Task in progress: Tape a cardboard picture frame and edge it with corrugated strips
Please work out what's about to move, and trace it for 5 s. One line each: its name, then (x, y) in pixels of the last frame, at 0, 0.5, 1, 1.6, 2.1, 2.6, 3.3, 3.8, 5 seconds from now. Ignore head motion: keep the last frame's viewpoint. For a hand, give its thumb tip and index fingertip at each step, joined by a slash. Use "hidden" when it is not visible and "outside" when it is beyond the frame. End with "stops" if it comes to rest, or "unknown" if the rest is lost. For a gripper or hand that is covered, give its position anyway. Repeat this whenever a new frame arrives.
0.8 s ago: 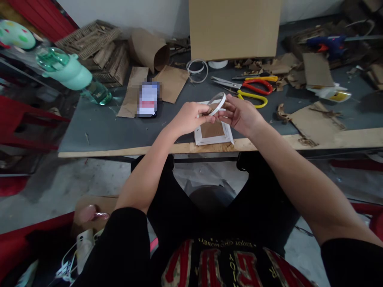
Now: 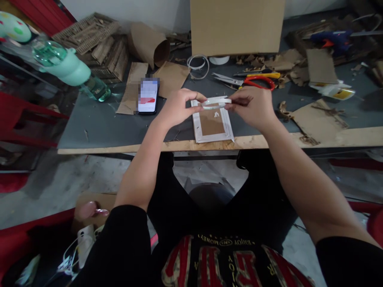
white tape roll: (214, 101) (215, 105) (209, 102) (211, 94) (233, 88) (224, 95) (217, 101) (226, 101) (242, 89)
white-taped cardboard picture frame: (212, 122) (212, 122) (212, 122) (212, 122) (215, 118) (210, 104) stops
left hand: (206, 110)/(205, 102) (213, 107)/(212, 110) (212, 107)/(206, 112) (212, 102)/(210, 111) (219, 140)/(210, 108) (218, 98)/(221, 87) (210, 113)/(213, 106) (216, 110)/(222, 99) (201, 93)/(197, 99)
right hand: (222, 107)/(224, 105) (222, 113)/(220, 100) (221, 103)/(216, 100) (202, 104)/(206, 101) (222, 100)/(222, 95) (222, 101)/(222, 106) (220, 116)/(217, 114) (219, 116)/(212, 102) (222, 97)/(231, 110)

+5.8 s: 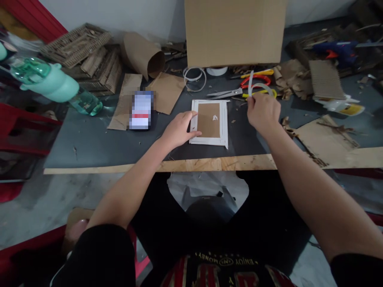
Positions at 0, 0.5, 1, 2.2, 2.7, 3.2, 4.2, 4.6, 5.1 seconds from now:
white tape roll: (252, 85) (218, 113) (221, 126) (247, 93) (234, 94) (229, 99) (229, 103) (228, 103) (226, 101)
white-taped cardboard picture frame: (209, 122) (210, 123) (210, 123) (210, 123) (211, 124) (210, 124) (202, 139) (205, 140) (213, 129)
left hand: (197, 133)/(197, 116) (201, 124)/(206, 107) (210, 127)/(208, 127) (207, 121)/(204, 110) (217, 122)/(222, 118) (203, 107)/(203, 104) (181, 157)/(199, 131) (192, 164)/(211, 127) (193, 146)/(201, 114)
right hand: (243, 98)/(245, 106) (215, 124)/(219, 130) unknown

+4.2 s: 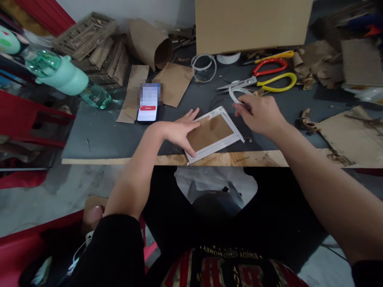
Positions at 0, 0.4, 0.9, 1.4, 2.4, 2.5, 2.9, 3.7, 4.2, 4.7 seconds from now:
white tape roll: (241, 93) (240, 94) (238, 91) (238, 92) (234, 105) (236, 104) (234, 100) (243, 106) (238, 115) hidden
white-taped cardboard picture frame: (210, 133) (213, 134) (222, 122) (227, 121) stops
strip of white tape: hidden hidden hidden hidden hidden hidden (208, 85) (204, 105) (201, 112) (204, 130)
left hand: (189, 151)/(207, 125) (199, 158)/(220, 120) (200, 140)/(210, 106) (210, 122)/(209, 112) (212, 112)/(216, 108) (218, 116)/(216, 113) (221, 115)/(227, 105) (219, 113)/(223, 107) (219, 115)/(221, 115) (222, 117)/(227, 126)
right hand: (235, 107)/(237, 114) (234, 107)/(237, 114) (236, 107)/(234, 113) (243, 102)/(235, 108) (233, 118)/(232, 124) (232, 120)/(229, 127) (234, 115)/(228, 124) (223, 112)/(232, 121) (230, 117)/(230, 124) unknown

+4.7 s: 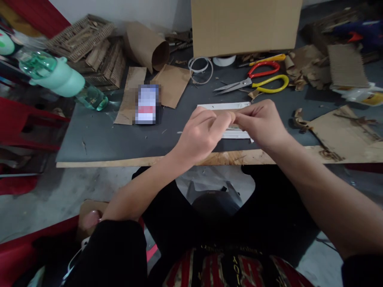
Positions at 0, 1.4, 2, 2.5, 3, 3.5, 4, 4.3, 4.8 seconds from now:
white-taped cardboard picture frame: (223, 121) (223, 121) (223, 121) (224, 129) (232, 139) stops
strip of white tape: (203, 130) (228, 129) (231, 116) (247, 98) (224, 111) (226, 112) hidden hidden hidden
left hand: (220, 116)/(226, 125) (218, 106)/(222, 98) (210, 106)/(216, 100) (211, 138)/(201, 132) (209, 114)/(215, 97) (217, 117)/(222, 110) (207, 116)/(211, 117) (201, 112)/(206, 95) (219, 141)/(217, 129)

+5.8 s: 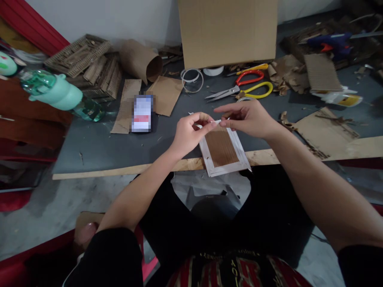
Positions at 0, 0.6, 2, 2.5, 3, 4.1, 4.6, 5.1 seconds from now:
strip of white tape: (217, 122) (214, 123) (211, 125) stops
left hand: (220, 122)/(212, 125) (216, 119)/(211, 125) (194, 124)/(198, 119) (197, 128)/(202, 128) (198, 129)/(201, 131) (200, 133)/(203, 134) stops
right hand: (215, 127)/(210, 115) (209, 126)/(215, 127) (217, 123)/(221, 127) (218, 124)/(221, 130) (217, 125)/(219, 130) (214, 126)/(217, 127) stops

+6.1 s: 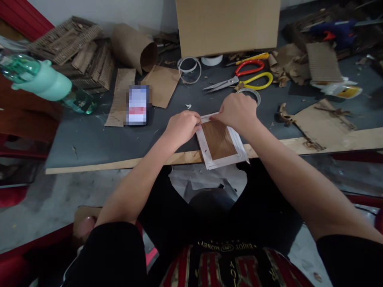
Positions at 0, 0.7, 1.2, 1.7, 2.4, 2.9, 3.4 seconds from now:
white-taped cardboard picture frame: (220, 139) (220, 138) (221, 138) (223, 136) (205, 146) (209, 141) (210, 140)
strip of white tape: (207, 118) (210, 117) (211, 116) (213, 114) (198, 120) (200, 111) (204, 108)
left hand: (197, 125)/(200, 125) (198, 126)/(201, 126) (198, 126)/(201, 128) (202, 126)/(202, 122) (200, 124)/(200, 126) (202, 115)/(199, 119) (205, 115)/(200, 120)
right hand: (205, 115)/(221, 110) (217, 115)/(222, 115) (220, 115)/(222, 115) (221, 112)/(225, 111) (206, 118)/(200, 120) (210, 113)/(203, 115) (211, 110)/(203, 114)

